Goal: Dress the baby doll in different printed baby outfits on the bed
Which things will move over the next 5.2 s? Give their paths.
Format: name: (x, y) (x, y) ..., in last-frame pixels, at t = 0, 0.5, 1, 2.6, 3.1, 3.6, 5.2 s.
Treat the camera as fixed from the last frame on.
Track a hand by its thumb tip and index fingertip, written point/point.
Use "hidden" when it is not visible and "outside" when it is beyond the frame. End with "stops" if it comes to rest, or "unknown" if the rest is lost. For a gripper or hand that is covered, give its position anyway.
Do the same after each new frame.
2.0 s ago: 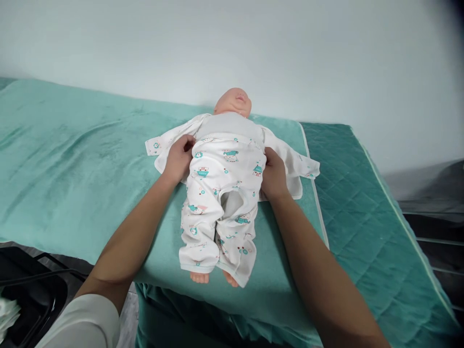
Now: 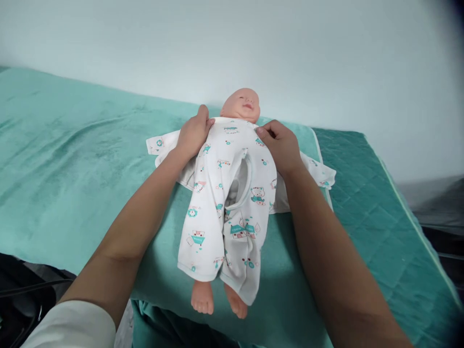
baby doll: (241, 106) (242, 105) (242, 105) (244, 104) (248, 97) (241, 109) (242, 111)
white baby pants with teal print: (228, 198) (231, 202) (230, 209) (237, 211) (243, 221) (238, 221) (247, 249)
white baby shirt with teal print: (168, 148) (168, 148) (168, 148) (180, 145) (179, 143) (180, 150) (178, 160)
left hand: (213, 121)/(214, 119) (211, 136)/(223, 125) (200, 149)/(208, 138) unknown
right hand: (257, 130)/(261, 138) (261, 137)/(252, 132) (265, 162)/(261, 150) (273, 160)/(252, 160) unknown

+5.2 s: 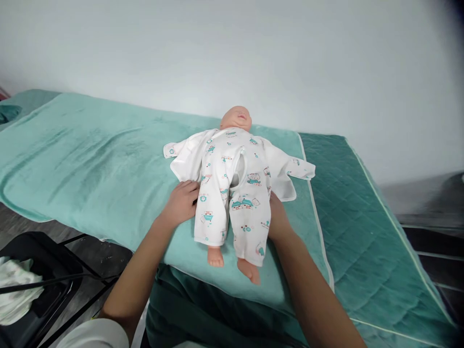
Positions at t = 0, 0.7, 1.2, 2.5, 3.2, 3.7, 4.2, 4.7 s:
white baby pants with teal print: (233, 191) (230, 212) stops
white baby shirt with teal print: (190, 155) (194, 159) (227, 154) (237, 159) (237, 161) (236, 163) (234, 161) (236, 156)
left hand: (202, 197)/(202, 200) (185, 160)/(181, 155) (187, 158)/(181, 162) (235, 127)/(236, 129) (239, 128)/(238, 128) (236, 132)/(239, 129) (235, 134)/(234, 138) (235, 144)/(234, 145)
right hand: (245, 206)/(243, 202) (278, 173)/(286, 176) (241, 174)/(245, 175) (243, 133)/(241, 136) (241, 132)/(242, 130) (239, 139)/(239, 132) (240, 141)/(244, 140) (249, 146)/(248, 149)

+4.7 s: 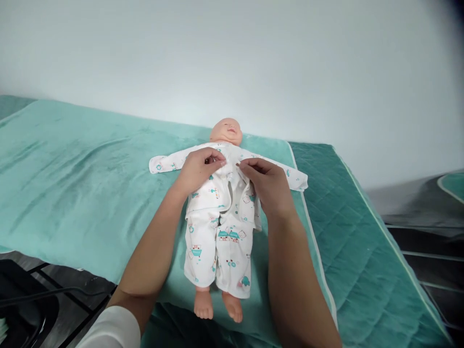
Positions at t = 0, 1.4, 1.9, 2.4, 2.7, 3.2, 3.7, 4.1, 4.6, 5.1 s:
left hand: (224, 162)/(224, 163) (232, 165)/(232, 162) (227, 183)/(222, 183) (235, 183)/(228, 183) (231, 182)/(226, 182) (233, 186)/(226, 182) (223, 189)/(226, 181) (220, 189)/(222, 181) (206, 165)/(205, 162) (162, 174)/(161, 157)
right hand: (240, 164)/(239, 166) (229, 174)/(230, 166) (233, 186)/(245, 199) (232, 173)/(237, 192) (228, 173)/(233, 195) (234, 168)/(231, 183) (226, 175)/(231, 184) (225, 177)/(229, 184) (251, 169)/(256, 171) (222, 203)/(219, 185)

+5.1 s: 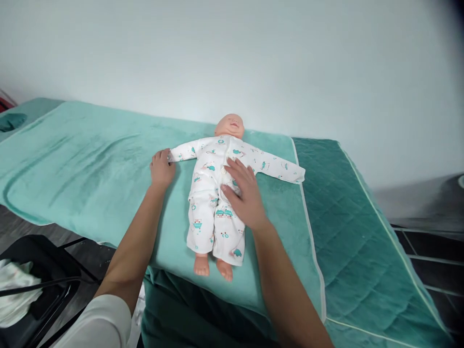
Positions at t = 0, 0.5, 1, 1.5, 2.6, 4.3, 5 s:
cream baby garment with pastel print: (17, 292) (17, 292) (17, 292) (17, 292) (17, 292) outside outside
left hand: (170, 164)/(170, 149) (160, 161)/(162, 149) (167, 172)/(173, 162) (189, 246)/(190, 245) (181, 204)/(186, 201) (41, 274)/(23, 279) (29, 277)/(10, 287)
right hand: (222, 186)/(220, 170) (211, 191)/(206, 188) (209, 227)/(201, 225) (231, 259)/(224, 255) (247, 211)/(245, 207) unknown

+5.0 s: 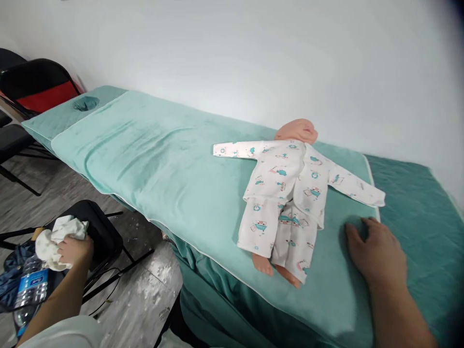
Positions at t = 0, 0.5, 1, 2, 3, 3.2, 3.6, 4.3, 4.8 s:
cream baby garment with pastel print: (59, 242) (97, 250) (302, 295) hidden (462, 271) stops
right hand: (348, 221)/(360, 217) (358, 228)/(367, 217) (309, 322)/(298, 200) unknown

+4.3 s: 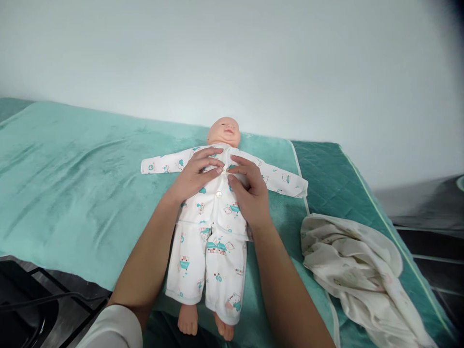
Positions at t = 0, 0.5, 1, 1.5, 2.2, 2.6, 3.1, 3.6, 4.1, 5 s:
left hand: (222, 168)/(226, 170) (222, 171)/(225, 171) (224, 172)/(225, 172) (223, 172)/(225, 172) (227, 171)/(227, 172) (222, 166)/(223, 167) (223, 191)/(222, 189) (221, 198)/(220, 192) (218, 196)/(216, 195) (220, 192)/(219, 191)
right hand: (231, 177)/(228, 173) (231, 178)/(223, 172) (229, 179)/(220, 173) (231, 179)/(221, 174) (236, 176)/(227, 177) (241, 173)/(233, 178) (233, 179)/(229, 193) (222, 193)/(223, 195) stops

